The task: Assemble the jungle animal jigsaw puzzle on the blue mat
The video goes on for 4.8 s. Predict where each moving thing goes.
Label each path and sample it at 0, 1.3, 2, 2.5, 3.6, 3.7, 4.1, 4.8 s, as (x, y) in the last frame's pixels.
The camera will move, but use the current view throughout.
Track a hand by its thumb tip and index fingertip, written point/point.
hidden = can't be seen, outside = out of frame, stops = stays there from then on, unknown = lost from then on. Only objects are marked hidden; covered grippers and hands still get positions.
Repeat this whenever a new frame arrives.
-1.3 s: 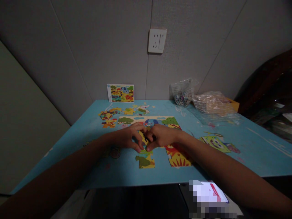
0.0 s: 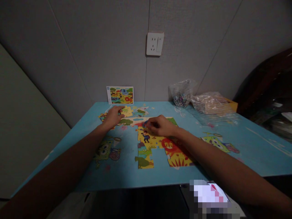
yellow puzzle piece with light green patch: (127, 112) (155, 143) (161, 157) stops
left hand: (123, 115)/(124, 109) (146, 142)/(151, 133) (144, 158)/(153, 148) (144, 158)/(153, 149) (146, 156)/(153, 160) (146, 156)/(153, 160) (145, 157)/(152, 160) (145, 157)/(151, 161)
right hand: (150, 130)/(148, 131) (156, 138)/(162, 137) (160, 159)/(170, 151) (159, 160)/(170, 153) stops

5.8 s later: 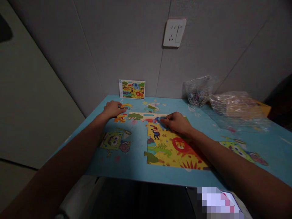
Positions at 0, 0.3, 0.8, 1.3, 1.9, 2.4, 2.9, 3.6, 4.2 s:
puzzle piece with yellow, blue and brown pattern: (120, 106) (120, 105) (136, 112) (124, 103) (126, 109) (127, 109) (127, 109) (127, 109) hidden
right hand: (160, 120)/(168, 127) (160, 119)/(167, 127) (159, 119)/(167, 127) (156, 122)/(155, 122) stops

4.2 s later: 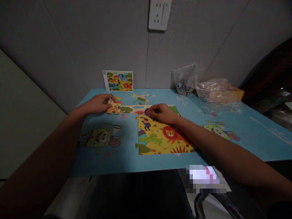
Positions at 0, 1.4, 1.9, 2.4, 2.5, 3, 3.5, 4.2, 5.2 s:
orange tiger puzzle piece: hidden (129, 106) (130, 107) (129, 108) (129, 107) (132, 107) (133, 107) (134, 117) (133, 118)

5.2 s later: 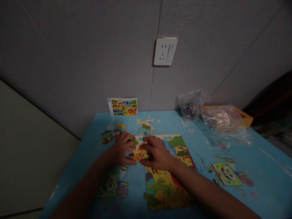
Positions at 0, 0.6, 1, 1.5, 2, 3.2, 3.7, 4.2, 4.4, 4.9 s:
left hand: (135, 164)/(133, 151) (135, 165)/(133, 150) (136, 164)/(134, 150) (136, 164)/(134, 151) (136, 163)/(134, 151) (138, 158)/(134, 151) (137, 158)/(134, 150) (137, 158)/(134, 150) (137, 158)/(134, 150) (137, 152)/(134, 148)
right hand: (141, 165)/(140, 149) (141, 165)/(140, 149) (141, 166)/(140, 149) (141, 165)/(140, 148) (141, 165)/(139, 149) (141, 165)/(143, 157) (142, 159)/(142, 155) (142, 159)/(143, 155) (142, 159)/(143, 153) (143, 153)/(144, 152)

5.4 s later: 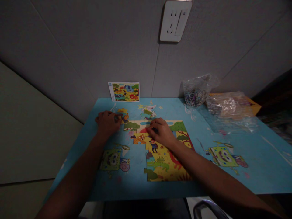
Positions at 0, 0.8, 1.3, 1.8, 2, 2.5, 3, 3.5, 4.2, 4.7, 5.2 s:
puzzle piece with yellow, blue and brown pattern: (122, 118) (140, 132) (142, 130) (141, 130) (140, 129) (131, 126) (125, 125) (125, 125) (129, 134) (127, 137) (127, 137)
left hand: (119, 119)/(116, 117) (137, 127)/(138, 125) (137, 129)/(139, 124) (137, 129)/(139, 125) (136, 128)/(138, 125) (128, 124)/(132, 119) (121, 122)/(126, 118) (123, 122)/(126, 118) (129, 128)/(128, 128) (130, 136)/(130, 130) (129, 144)/(130, 133)
right hand: (148, 129)/(149, 131) (145, 131)/(146, 131) (147, 131)/(151, 135) (146, 133)/(148, 137) (146, 132)/(146, 136) (148, 131)/(144, 125) (148, 130)/(144, 126) stops

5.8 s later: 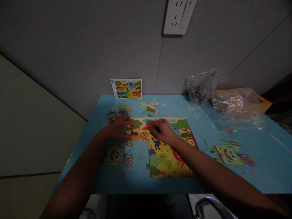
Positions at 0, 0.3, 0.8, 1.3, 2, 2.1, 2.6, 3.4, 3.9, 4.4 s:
teal and green puzzle piece with red marks: (112, 116) (112, 116) (112, 116) (112, 116) (112, 116) (112, 116) (114, 114) (118, 112) (145, 126) (144, 126)
left hand: (132, 139)/(134, 130) (132, 139)/(134, 130) (132, 139)/(134, 130) (131, 139)/(133, 130) (131, 137)/(132, 132) (131, 137)/(132, 132) (126, 120)/(129, 121) (121, 113)/(121, 105) (145, 126)/(144, 120) (142, 132)/(142, 119)
right hand: (150, 128)/(147, 127) (150, 128)/(147, 127) (150, 128)/(147, 127) (150, 128)/(147, 127) (150, 128)/(146, 127) (150, 128)/(146, 127) (150, 129)/(146, 128) (150, 128)/(146, 126) (145, 134)/(146, 118) (145, 134)/(147, 118)

